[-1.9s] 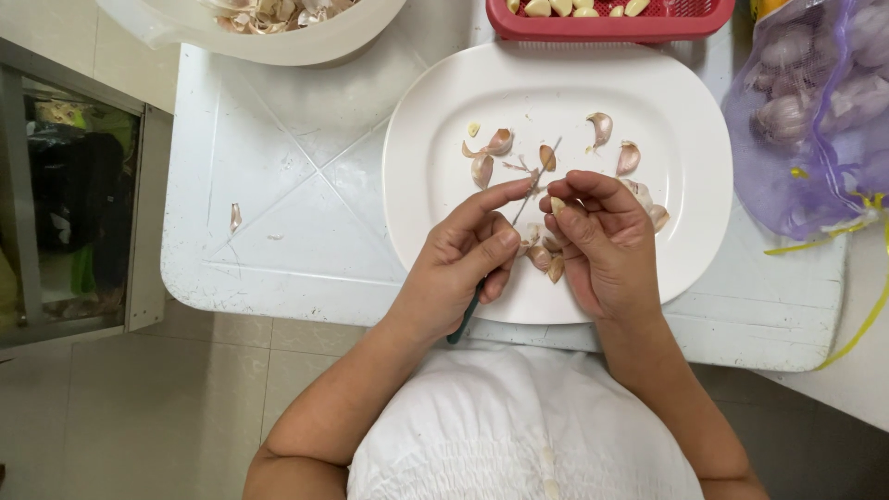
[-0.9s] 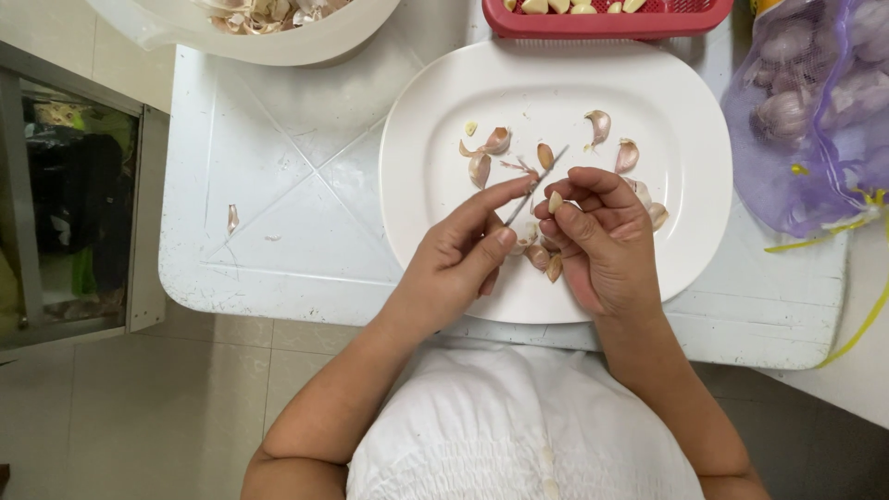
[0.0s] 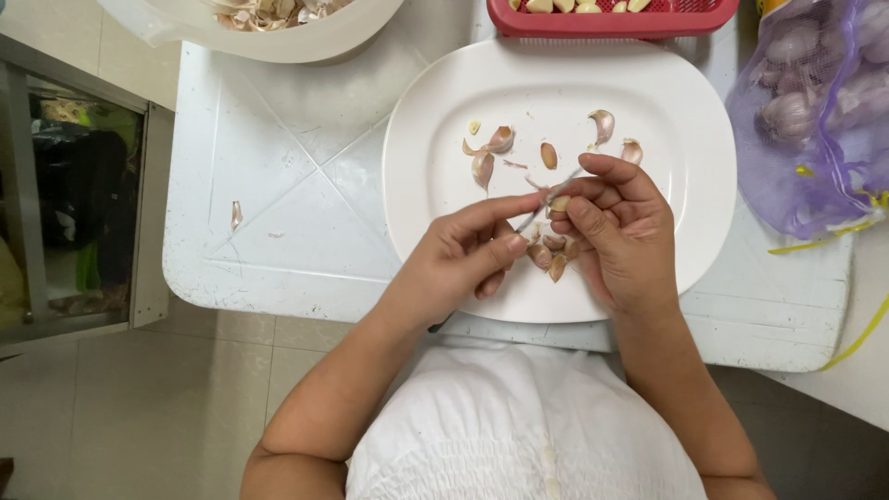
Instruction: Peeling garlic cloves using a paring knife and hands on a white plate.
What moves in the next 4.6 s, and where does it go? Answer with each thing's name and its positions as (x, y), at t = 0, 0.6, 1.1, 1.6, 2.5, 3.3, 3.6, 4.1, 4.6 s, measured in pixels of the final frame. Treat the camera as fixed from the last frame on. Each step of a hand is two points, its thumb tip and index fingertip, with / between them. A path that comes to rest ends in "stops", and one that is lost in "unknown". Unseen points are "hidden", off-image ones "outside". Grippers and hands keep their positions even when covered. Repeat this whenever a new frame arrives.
paring knife with green handle: (515, 233) (456, 219) (458, 218) (514, 227) (490, 205) (517, 234) (524, 224) (502, 216) (515, 233)
plump pinkish garlic clove: (501, 139) (501, 139) (525, 141) (551, 181) (538, 218) (557, 200) (556, 200) (549, 216) (553, 201)
left hand: (518, 241)/(537, 199) (461, 225)/(474, 185) (462, 222)/(475, 182) (530, 230)/(544, 175) (492, 206)/(510, 176) (532, 240)/(545, 188) (519, 235)/(543, 197) (502, 216)/(520, 178) (528, 238)/(553, 191)
right hand: (575, 201)/(587, 163) (612, 14)/outside (533, 148)/(517, 115) (557, 197)/(558, 147) (549, 219)/(540, 173) (562, 200)/(557, 182) (554, 205)/(554, 187) (559, 216)/(561, 180) (559, 221)/(555, 187)

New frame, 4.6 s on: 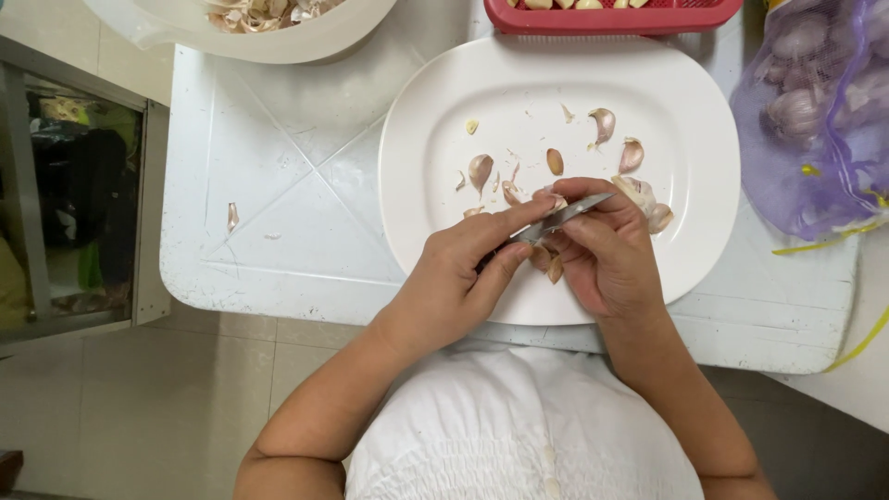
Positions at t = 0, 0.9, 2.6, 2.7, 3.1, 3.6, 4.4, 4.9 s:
paring knife with green handle: (515, 239) (517, 238) (459, 207) (460, 207) (483, 215) (524, 234) stops
slender tan garlic clove: (554, 161) (554, 161) (554, 161) (554, 161) (545, 169) (563, 200) (552, 214) (538, 205)
left hand: (529, 243)/(555, 196) (519, 237)/(548, 193) (461, 212)/(480, 161) (460, 212)/(479, 169) (482, 219)/(495, 176) (529, 237)/(546, 192) (528, 236)/(545, 201) (519, 228)/(531, 199)
right hand: (562, 224)/(559, 190) (563, 227)/(579, 175) unknown

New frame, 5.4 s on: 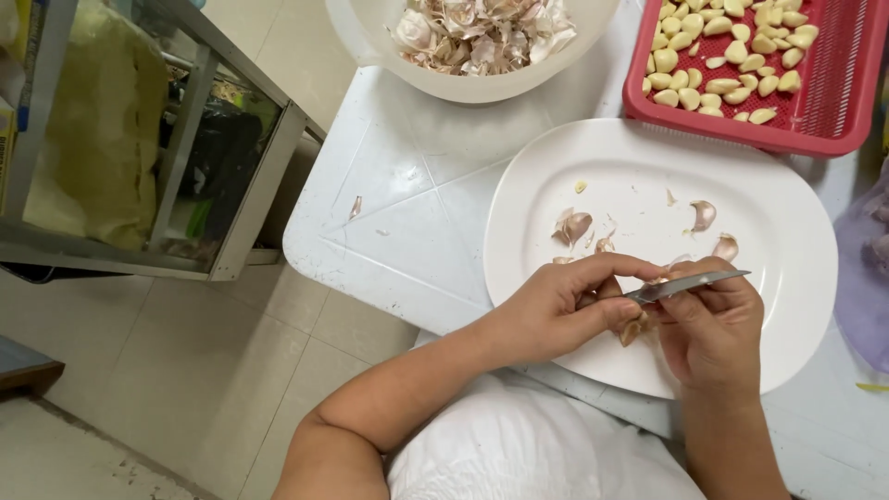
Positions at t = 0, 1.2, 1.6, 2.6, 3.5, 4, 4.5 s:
paring knife with green handle: (628, 297) (632, 279) (641, 283) (636, 276) (642, 284) (633, 291) (598, 254)
slender tan garlic clove: (661, 283) (662, 267) (679, 269) (679, 266) (681, 268) (674, 276) (700, 277)
left hand: (636, 305)/(662, 276) (632, 281)/(647, 261) (643, 279)/(657, 266) (642, 286)/(652, 251) (653, 290)/(681, 266) (637, 287)/(662, 267) (597, 258)/(619, 229)
right hand: (671, 294)/(673, 283) (646, 274)/(666, 269) (662, 280)/(673, 267) (680, 273)/(682, 261) (665, 278)/(677, 270) (667, 285)/(676, 274) (711, 292)/(704, 273)

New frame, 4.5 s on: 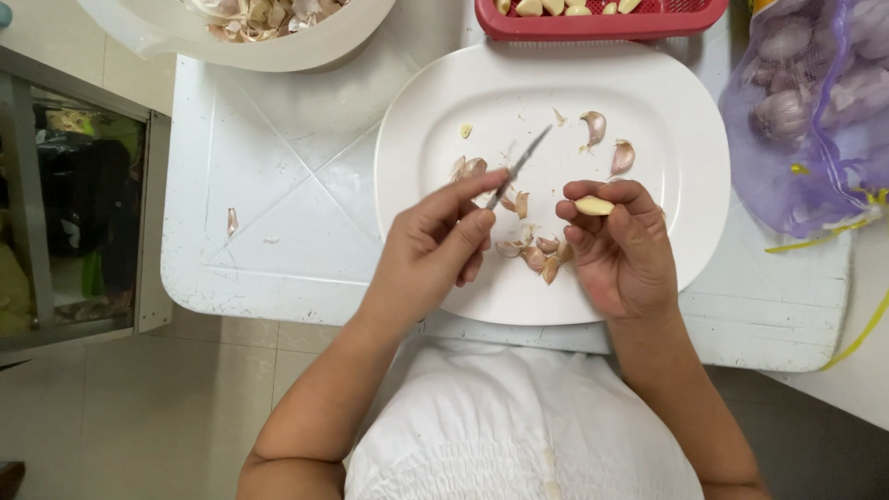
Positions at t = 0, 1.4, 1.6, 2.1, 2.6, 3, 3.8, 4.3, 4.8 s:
paring knife with green handle: (485, 211) (509, 224) (532, 243) (529, 243) (528, 238) (524, 242) (522, 245) (528, 249) (536, 259)
slender tan garlic clove: (594, 206) (580, 205) (572, 207) (579, 203) (575, 206) (572, 206) (569, 212) stops
left hand: (485, 215)/(499, 178) (511, 227)/(522, 171) (543, 249)/(559, 189) (539, 248)/(562, 200) (534, 240)/(558, 203) (525, 239)/(545, 192) (519, 241)/(542, 206) (523, 249)/(548, 214) (530, 263)/(558, 229)
right hand: (614, 214)/(604, 195) (602, 205)/(591, 196) (590, 208)/(586, 197) (587, 208)/(587, 195) (585, 211)/(591, 203) (588, 208)/(592, 199) (580, 221)/(587, 207) (572, 224)/(577, 196) (580, 234)/(561, 203)

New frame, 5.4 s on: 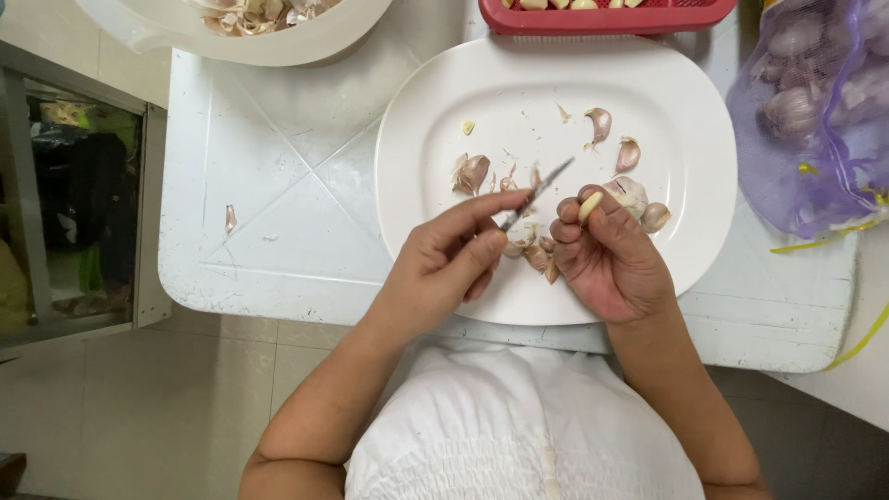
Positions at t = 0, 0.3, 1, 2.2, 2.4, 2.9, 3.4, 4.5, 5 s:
paring knife with green handle: (497, 232) (494, 224) (477, 221) (522, 229) (521, 224) (518, 228) (514, 237) (519, 227) (519, 242)
curved pinkish garlic clove: (600, 124) (600, 124) (602, 118) (559, 204) (554, 204) (551, 205) (547, 218) (551, 206) (562, 210)
left hand: (495, 237)/(519, 197) (491, 228)/(508, 195) (476, 228)/(498, 190) (544, 230)/(562, 188) (532, 227)/(544, 183) (531, 231)/(542, 189) (525, 237)/(545, 192) (543, 229)/(556, 186) (534, 247)/(560, 192)
right hand: (595, 215)/(581, 199) (593, 211)/(572, 184) (590, 136)/(610, 121) (552, 209)/(562, 197) (542, 202)/(560, 189) (549, 211)/(564, 195) (542, 235)/(553, 199) (543, 217)/(560, 196) (547, 233)/(560, 196)

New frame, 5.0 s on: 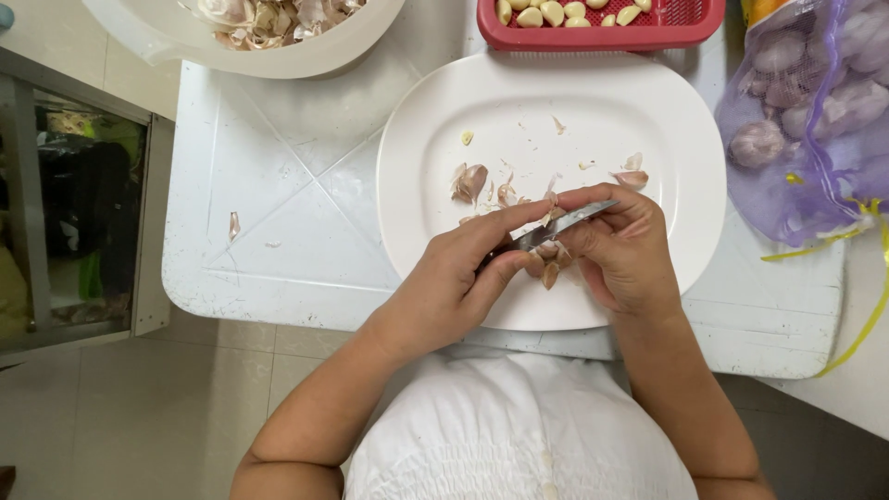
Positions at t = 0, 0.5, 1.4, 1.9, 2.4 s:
paring knife with green handle: (515, 246) (526, 235) (520, 229) (535, 241) (474, 193)
left hand: (530, 251)/(554, 198) (539, 237)/(556, 188) (519, 223)/(531, 204) (534, 245)/(546, 219) (473, 195)/(481, 162)
right hand: (542, 238)/(555, 203) (539, 231)/(559, 207) (551, 211)/(563, 194) (550, 225)/(547, 202) (562, 238)/(563, 207)

